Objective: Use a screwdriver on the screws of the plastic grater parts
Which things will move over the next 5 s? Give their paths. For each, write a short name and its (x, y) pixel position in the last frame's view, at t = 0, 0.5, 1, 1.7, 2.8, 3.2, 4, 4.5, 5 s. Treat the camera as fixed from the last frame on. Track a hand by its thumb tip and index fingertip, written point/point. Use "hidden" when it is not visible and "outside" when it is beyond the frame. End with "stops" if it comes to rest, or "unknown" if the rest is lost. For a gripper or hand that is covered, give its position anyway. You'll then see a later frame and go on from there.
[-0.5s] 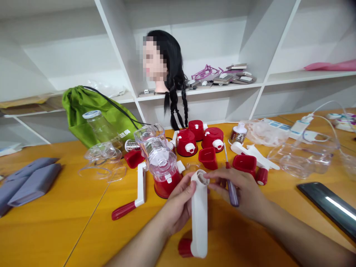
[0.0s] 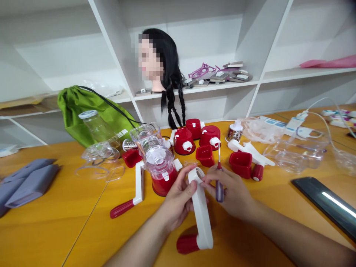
white crank handle with red grip: (201, 212) (201, 211) (196, 211) (187, 205) (184, 201) (186, 201) (194, 199) (199, 203) (204, 212)
purple-handled screwdriver: (219, 180) (218, 180) (230, 180) (229, 175) (222, 175) (221, 170) (222, 169) (224, 169) (219, 179)
white crank cover plate: (202, 214) (202, 213) (197, 213) (187, 207) (184, 203) (186, 204) (194, 202) (200, 205) (205, 215)
left hand: (197, 182)/(195, 169) (196, 179)/(197, 170) (192, 178)/(197, 172) (184, 173)/(194, 174) (183, 172)/(193, 174) (184, 171)/(191, 170) (185, 174)/(187, 170) (188, 179)/(189, 168) (192, 183)/(194, 170)
right hand: (206, 183)/(204, 185) (209, 184)/(209, 187) (214, 182)/(215, 178) (225, 164)/(228, 174) (215, 167)/(223, 178) (215, 161)/(222, 173) (219, 158)/(223, 170) (222, 154)/(223, 167) (216, 165)/(218, 179)

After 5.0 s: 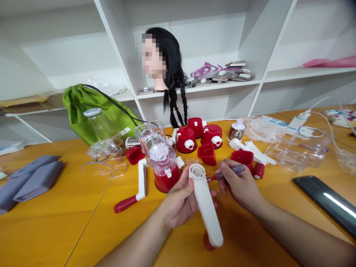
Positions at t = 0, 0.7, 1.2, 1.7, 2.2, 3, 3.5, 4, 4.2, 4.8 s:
white crank handle with red grip: (206, 207) (198, 204) (197, 205) (194, 203) (190, 204) (189, 202) (186, 201) (187, 202) (188, 203) (191, 209)
purple-handled screwdriver: (221, 175) (223, 170) (217, 175) (222, 179) (217, 182) (224, 189) (219, 185) (223, 181) (229, 171) (216, 188)
white crank cover plate: (207, 209) (198, 207) (197, 207) (193, 206) (189, 206) (188, 205) (179, 205) (181, 205) (182, 205) (191, 208)
left hand: (195, 179)/(196, 167) (191, 174)/(197, 165) (194, 175)/(201, 173) (193, 174)/(200, 173) (191, 171)/(198, 175) (189, 169)/(197, 173) (190, 171)/(198, 174) (188, 167)/(198, 176) (189, 168)/(199, 175) (195, 172)/(199, 179)
right hand: (219, 162)/(220, 175) (217, 156)/(222, 170) (212, 161)/(219, 174) (219, 166)/(221, 181) (211, 169)/(213, 183) (218, 179)/(224, 197) (215, 172)/(218, 187) (219, 167)/(220, 180) (227, 172)/(216, 166) (213, 195)/(205, 203)

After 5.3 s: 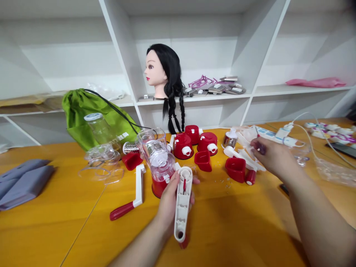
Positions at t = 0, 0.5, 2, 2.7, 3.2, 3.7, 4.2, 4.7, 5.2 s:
white crank handle with red grip: (182, 205) (189, 205) (227, 173) (238, 179) (251, 161) (238, 161) (232, 158) (231, 164) (234, 166)
purple-handled screwdriver: (258, 146) (254, 151) (248, 164) (253, 182) (274, 166) (249, 167) (236, 161) (242, 150) (204, 161)
white crank cover plate: (249, 154) (246, 158) hidden (252, 160) stops
red plastic food pusher: (235, 169) (235, 169) (235, 169) (235, 169) (235, 169) (235, 169) (235, 169) (220, 177) hidden
left hand: (182, 172)/(189, 175) (183, 176)/(188, 170) (188, 183)/(185, 168) (204, 205)/(213, 204) (205, 207)/(214, 205) (204, 208)/(214, 206) (205, 208)/(214, 206) (159, 174)/(144, 155) (161, 166)/(143, 144)
right hand: (253, 150)/(251, 147) (254, 156)/(249, 152) (233, 171)/(238, 167) (246, 183)/(248, 185) (261, 167)/(266, 169) (246, 167)/(247, 169) (234, 163)/(234, 161) (232, 152)/(234, 146) (192, 164)/(192, 160)

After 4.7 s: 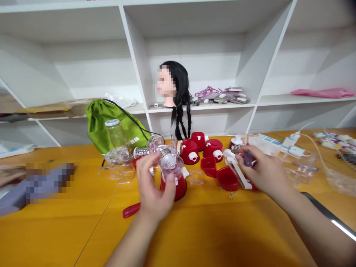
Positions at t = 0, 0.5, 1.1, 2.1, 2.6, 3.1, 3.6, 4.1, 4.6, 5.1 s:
purple-handled screwdriver: (248, 156) (212, 166) (212, 162) (216, 155) (202, 169) (202, 172) (201, 173) (190, 172) (214, 172) (214, 175)
clear plastic grater housing: (169, 162) (170, 161) (173, 176) (172, 179) (172, 179) (172, 179) (172, 179) (172, 178) (198, 178) (197, 175)
red grater base: (176, 187) (176, 190) (176, 207) (171, 207) (171, 207) (171, 207) (171, 207) (172, 208) (192, 210) (193, 210)
metal grater drum with white cap: (169, 161) (170, 159) (207, 168) (207, 162) (190, 169) (190, 170) (175, 159) stops
white crank handle with red grip: (132, 210) (132, 210) (132, 210) (132, 210) (132, 210) (132, 210) (148, 202) (148, 195) stops
small clear plastic piece: (196, 178) (196, 178) (196, 178) (213, 247) (148, 259) hidden hidden hidden hidden (166, 175)
red plastic food pusher: (227, 179) hidden hidden hidden (232, 184) stops
left hand: (172, 174)/(160, 156) (171, 169)/(157, 147) (164, 178)/(168, 161) (211, 259)/(219, 238) outside/(148, 263) (162, 180)/(163, 172) (172, 180)/(175, 172) (156, 193)/(159, 182) (185, 195)/(189, 180) (182, 200)/(190, 182)
right hand: (238, 158)/(240, 153) (200, 168)/(200, 164) (204, 165)/(206, 162) (210, 169)/(211, 160) (191, 177)/(198, 166) (193, 180)/(197, 170) (195, 174)/(198, 173) (185, 195)/(186, 160) (209, 179)/(201, 164) (212, 177)/(200, 163)

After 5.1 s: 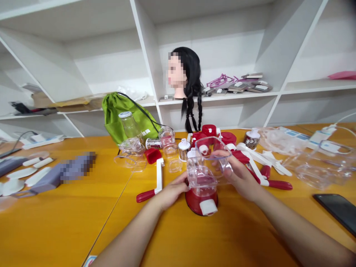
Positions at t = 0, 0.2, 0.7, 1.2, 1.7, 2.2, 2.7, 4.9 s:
purple-handled screwdriver: (226, 167) (225, 165) (214, 159) (221, 149) (228, 138) (236, 125) (242, 119) hidden
clear plastic grater housing: (207, 167) (206, 167) (205, 164) (206, 164) (226, 153) (215, 124) (208, 127) (208, 131)
red grater base: (202, 200) (202, 200) (203, 200) (204, 200) (204, 195) stops
left hand: (191, 190)/(199, 173) (191, 190)/(198, 173) (192, 188)/(198, 174) (192, 188)/(197, 171) (187, 187)/(196, 166) (219, 140)/(197, 113) (196, 123)/(197, 124) (215, 148)/(197, 118)
right hand: (224, 169)/(211, 154) (224, 166)/(210, 152) (221, 152)/(206, 150) (222, 155)/(216, 161) (243, 142)/(239, 150) (241, 110)/(234, 123) (245, 109)/(233, 111) unknown

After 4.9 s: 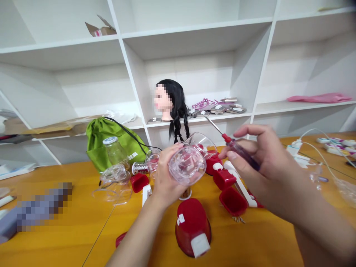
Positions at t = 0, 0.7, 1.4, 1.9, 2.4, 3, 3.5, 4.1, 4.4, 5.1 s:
purple-handled screwdriver: hidden (237, 158) (228, 159) (227, 159) (230, 158) (236, 151) (239, 142) (241, 141) (237, 137) (237, 137)
clear plastic grater housing: (190, 160) (193, 160) (194, 160) (194, 160) (195, 162) (202, 167) (205, 169) (210, 175) (213, 175) (219, 180)
left hand: (199, 175)/(179, 149) (198, 174)/(187, 149) (195, 171)/(190, 150) (194, 170)/(191, 149) (196, 171)/(193, 151) (200, 175)/(201, 153) (203, 177)/(202, 153) (212, 191)/(209, 158) (215, 193)/(209, 158) (235, 198)/(215, 162)

